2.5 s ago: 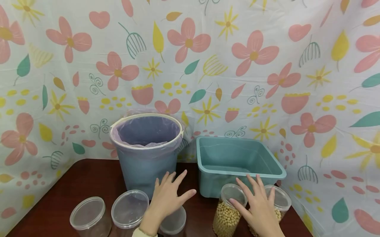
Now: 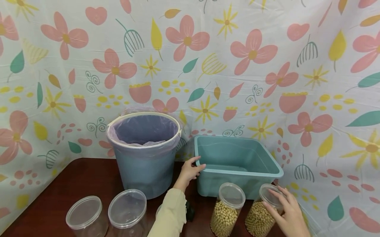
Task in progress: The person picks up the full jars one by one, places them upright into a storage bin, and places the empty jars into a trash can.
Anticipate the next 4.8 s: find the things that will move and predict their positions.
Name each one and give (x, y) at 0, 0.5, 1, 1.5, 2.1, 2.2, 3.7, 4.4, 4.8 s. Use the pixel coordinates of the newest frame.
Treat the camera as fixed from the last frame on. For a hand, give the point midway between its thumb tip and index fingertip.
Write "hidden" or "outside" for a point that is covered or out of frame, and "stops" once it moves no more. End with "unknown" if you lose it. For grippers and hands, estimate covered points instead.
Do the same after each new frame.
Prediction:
clear lidded jar of soybeans: (265, 211) (266, 211) (267, 211) (269, 210) (271, 198) (271, 194) (265, 147) (250, 158) (248, 163)
right hand: (272, 196) (273, 196) (273, 195) (280, 193) (289, 185) (291, 182) (289, 137) (265, 154) (258, 161)

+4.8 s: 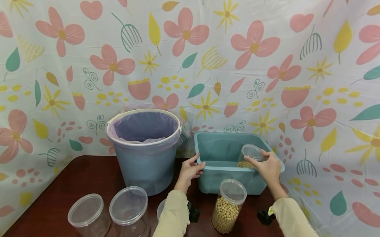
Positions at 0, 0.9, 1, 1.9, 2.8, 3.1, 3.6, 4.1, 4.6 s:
right hand: (259, 157) (257, 160) (257, 159) (256, 165) (245, 178) (242, 182) (240, 192) (240, 193) (244, 184)

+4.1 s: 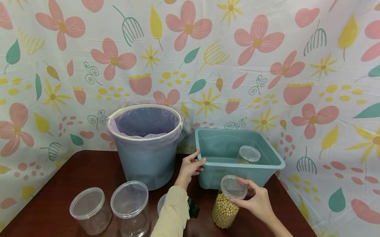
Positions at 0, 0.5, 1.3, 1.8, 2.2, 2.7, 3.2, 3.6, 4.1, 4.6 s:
clear lidded jar of soybeans: (228, 201) (231, 198) (240, 176) (242, 160) (242, 149) (238, 142) (233, 139) (227, 145) (223, 152) (220, 156)
right hand: (240, 189) (245, 181) (259, 157) (262, 138) (263, 126) (259, 122) (253, 122) (243, 132) (233, 143) (228, 152)

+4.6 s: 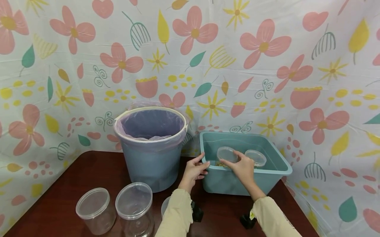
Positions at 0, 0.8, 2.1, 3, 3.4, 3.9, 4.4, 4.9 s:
left hand: (213, 157) (214, 157) (217, 163) (208, 178) (205, 186) (199, 196) (192, 202) (186, 208)
right hand: (233, 156) (233, 156) (240, 157) (229, 154) (227, 150) (222, 149) (208, 150) (199, 142)

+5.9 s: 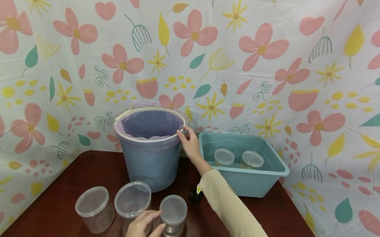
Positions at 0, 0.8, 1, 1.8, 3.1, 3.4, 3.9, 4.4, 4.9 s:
empty clear lidded jar: (95, 210) (95, 210) (95, 210) (95, 210) (97, 209) (97, 208) (96, 207) (96, 188) (94, 173)
left hand: (171, 218) (156, 217) (143, 212) (109, 198) (106, 197) (107, 199) (106, 196) (107, 177) (102, 162)

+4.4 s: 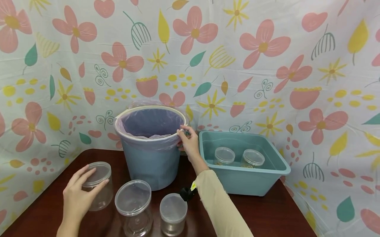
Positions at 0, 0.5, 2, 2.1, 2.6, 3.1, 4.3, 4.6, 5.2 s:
empty clear lidded jar: (97, 186) (94, 172) (129, 111) (135, 112) (144, 124) (145, 131) hidden hidden hidden
left hand: (107, 176) (102, 161) (136, 103) (142, 105) (152, 118) (155, 128) (153, 137) (151, 141) (144, 149)

